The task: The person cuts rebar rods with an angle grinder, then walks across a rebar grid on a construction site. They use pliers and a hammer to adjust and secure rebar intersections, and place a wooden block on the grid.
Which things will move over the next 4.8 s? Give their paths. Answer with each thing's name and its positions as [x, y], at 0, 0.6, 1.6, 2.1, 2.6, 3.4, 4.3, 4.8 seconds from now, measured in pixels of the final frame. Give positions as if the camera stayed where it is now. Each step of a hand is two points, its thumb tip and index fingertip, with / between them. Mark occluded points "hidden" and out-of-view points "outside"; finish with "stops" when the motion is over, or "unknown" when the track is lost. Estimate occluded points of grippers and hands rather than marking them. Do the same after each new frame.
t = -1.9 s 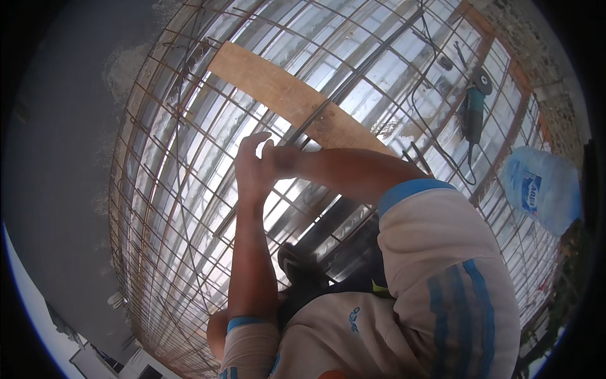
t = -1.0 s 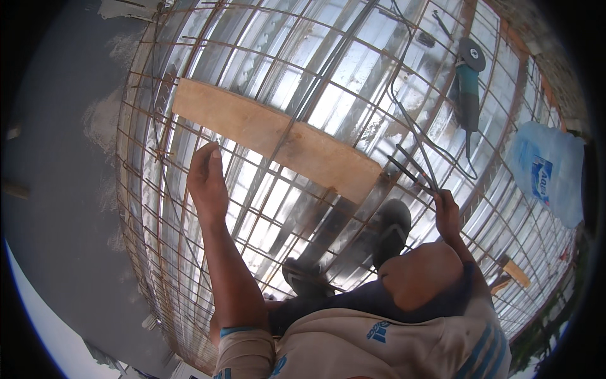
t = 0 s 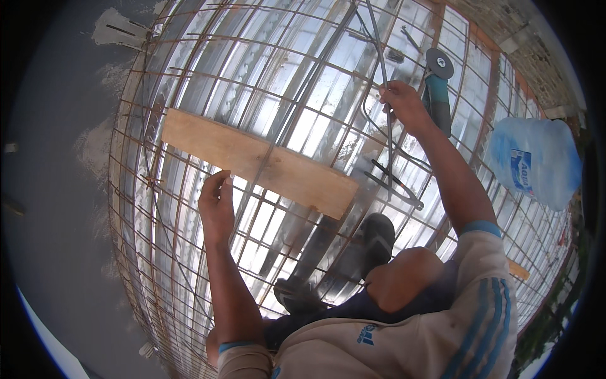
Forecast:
short rebar rod: [386, 93] [270, 59] [255, 84] stops
short rebar rod: [311, 76] [311, 76] [311, 76] [311, 76] [309, 85] [354, 96] [349, 90] [349, 90]
left hand: [228, 181]/[227, 174] [257, 115]/[253, 117] [233, 169]/[229, 166] [251, 195]/[245, 191] [250, 193]/[250, 191] [249, 191]/[251, 190] [254, 192]/[250, 191] [256, 193]/[248, 191]
right hand: [382, 91]/[382, 94] [270, 82]/[278, 90] [349, 117]/[351, 117] [361, 111]/[361, 117] [291, 114]/[292, 119] [357, 120]/[354, 127] [412, 94]/[430, 86] [425, 96]/[439, 102]

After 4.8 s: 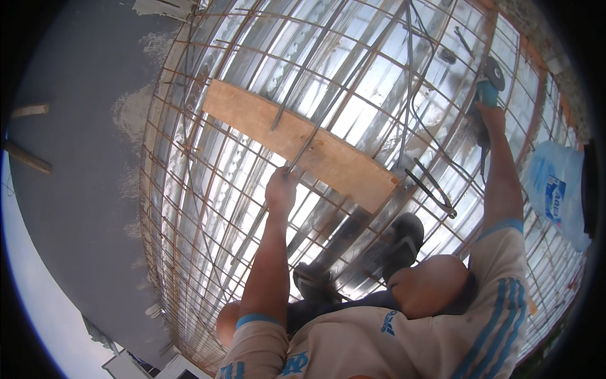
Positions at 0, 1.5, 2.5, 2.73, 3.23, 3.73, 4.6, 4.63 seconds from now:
teal angle grinder: [487, 99] [268, 128] [302, 111] [283, 135] [355, 108] [343, 147] [342, 140] [343, 139]
long rebar rod: [309, 142] [204, 248] [204, 248] [204, 248] [204, 248] [290, 165] stops
left hand: [294, 173]/[286, 170] [359, 225]/[348, 162] [376, 210]/[357, 154] [358, 238]/[375, 167] [325, 161]/[324, 161] [292, 182]/[291, 185] [296, 182]/[296, 184] [295, 182]/[296, 185]
right hand: [475, 103]/[487, 111] [290, 88]/[296, 99] [333, 62]/[326, 87] [346, 206]/[306, 121] [360, 145]/[378, 125] [356, 172]/[369, 149] [354, 168]/[371, 143] [353, 168]/[370, 143]

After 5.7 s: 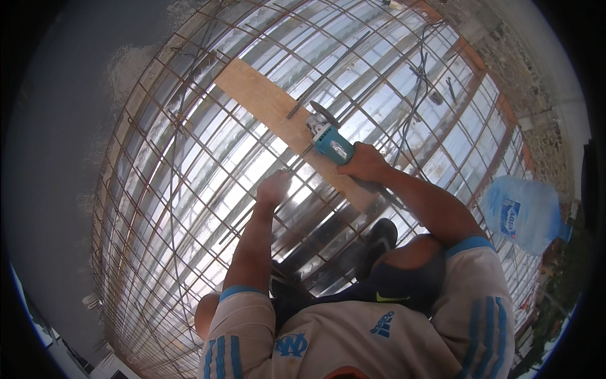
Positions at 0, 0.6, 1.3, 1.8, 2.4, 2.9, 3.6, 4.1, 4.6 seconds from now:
teal angle grinder: [335, 146] [342, 144] [342, 143] [343, 145] [345, 145] [341, 143] [342, 141] [393, 117] [393, 122]
long rebar rod: [305, 154] [302, 157] [303, 156] [303, 155] [306, 154] [305, 154] [308, 153] [312, 145] [315, 136]
left hand: [288, 179]/[287, 178] [293, 174]/[288, 174] [293, 172]/[288, 175] [292, 172]/[287, 175] [293, 173]/[288, 174] [292, 173]/[288, 176] [294, 172]/[289, 176] [287, 167]/[283, 171] [325, 149]/[305, 135]
right hand: [343, 171]/[357, 156] [345, 170]/[359, 155] [347, 168]/[359, 154] [348, 169]/[360, 155] [349, 169]/[362, 156] [347, 167]/[359, 154] [348, 166]/[360, 152] [385, 137]/[389, 134] [386, 136]/[385, 138]

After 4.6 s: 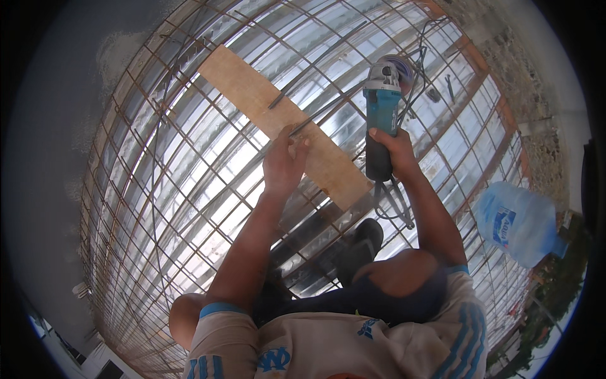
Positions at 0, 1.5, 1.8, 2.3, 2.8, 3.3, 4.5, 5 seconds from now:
teal angle grinder: [383, 116] [421, 114] [431, 126] [452, 139] [454, 135] [456, 136] [452, 141] [452, 141]
long rebar rod: [297, 129] [291, 128] [291, 128] [291, 128] [284, 131] [285, 135] [236, 136] [216, 230]
left hand: [305, 143]/[286, 127] [416, 168]/[405, 143] [383, 163]/[371, 155] [255, 133]/[251, 131] [253, 150]/[248, 149] [260, 161]/[252, 166] [155, 199]/[152, 207] [157, 280]/[154, 288]
right hand: [374, 131]/[373, 133] [421, 131]/[400, 129] [420, 139]/[425, 141] [440, 145]/[450, 155] [444, 139]/[451, 151] [450, 139]/[450, 150] [366, 79]/[384, 72] [343, 135]/[362, 119]

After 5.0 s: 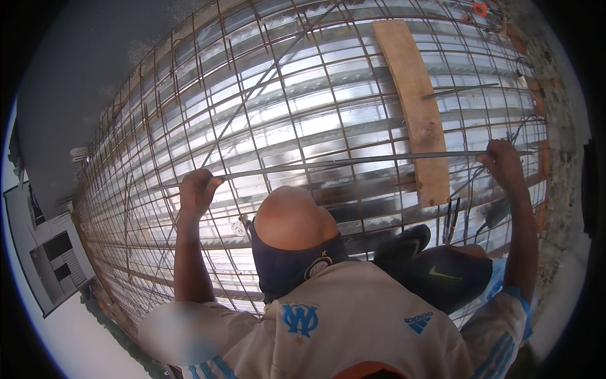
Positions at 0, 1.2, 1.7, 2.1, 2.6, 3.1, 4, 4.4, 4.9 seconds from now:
long rebar rod: [341, 162] [303, 107] [340, 54] [372, 81] [356, 80] [359, 45] [331, 84] [300, 88] [290, 98]
short rebar rod: [494, 162] [494, 162] [494, 162] [494, 162] [494, 162] [494, 162] [494, 162] [494, 162] [481, 167]
left hand: [222, 179]/[206, 185] [227, 196]/[220, 213] [319, 49]/[327, 52] [372, 75]/[374, 76] [362, 84]/[362, 88] [280, 62]/[278, 67] [322, 78]/[330, 77] [300, 75]/[305, 77] [293, 100]/[292, 102]
right hand: [480, 158]/[494, 156] [454, 154]/[469, 162] [371, 70]/[365, 77] [381, 102]/[370, 108] [374, 129]/[367, 135] [412, 111]/[413, 116] [338, 123]/[336, 122] [388, 113]/[394, 109] [463, 180]/[464, 183]

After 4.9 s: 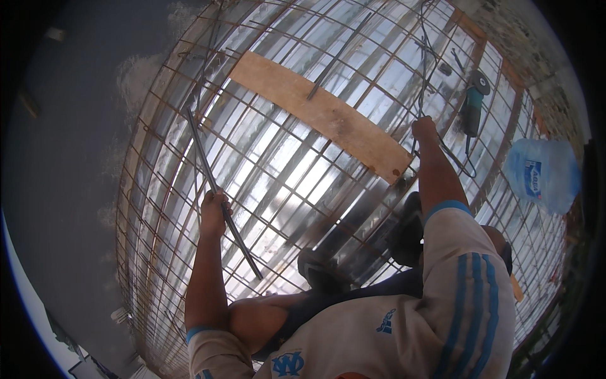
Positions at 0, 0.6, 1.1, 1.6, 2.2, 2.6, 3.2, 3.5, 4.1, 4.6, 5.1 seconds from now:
long rebar rod: [216, 192] [231, 187] [227, 203] [224, 209] [208, 166] [206, 175] [212, 197] [222, 209] [226, 189] [223, 208] [218, 230]
short rebar rod: [339, 54] [339, 54] [339, 54] [339, 54] [339, 54] [339, 54] [332, 60] [347, 56] [359, 63] [280, 86] [275, 81]
short rebar rod: [421, 95] [427, 94] [357, 80] [313, 112] [221, 166] [209, 183] [205, 184] [217, 196] [223, 185] [220, 201] [216, 218]
left hand: [221, 191]/[223, 193] [236, 188]/[237, 191] [230, 201]/[230, 203] [226, 213]/[227, 214] [212, 164]/[218, 166] [212, 174]/[216, 177] [218, 205]/[219, 213] [226, 219]/[226, 224] [231, 189]/[231, 196] [226, 213]/[224, 217] [223, 231]/[222, 235]
right hand: [418, 121]/[422, 121] [425, 103]/[423, 114] [385, 111]/[392, 122] [337, 131]/[344, 142] [242, 198]/[251, 203] [236, 224]/[245, 221] [321, 68]/[332, 81] [329, 70]/[330, 74] [369, 88]/[370, 95] [309, 106]/[313, 102] [306, 100]/[307, 98]

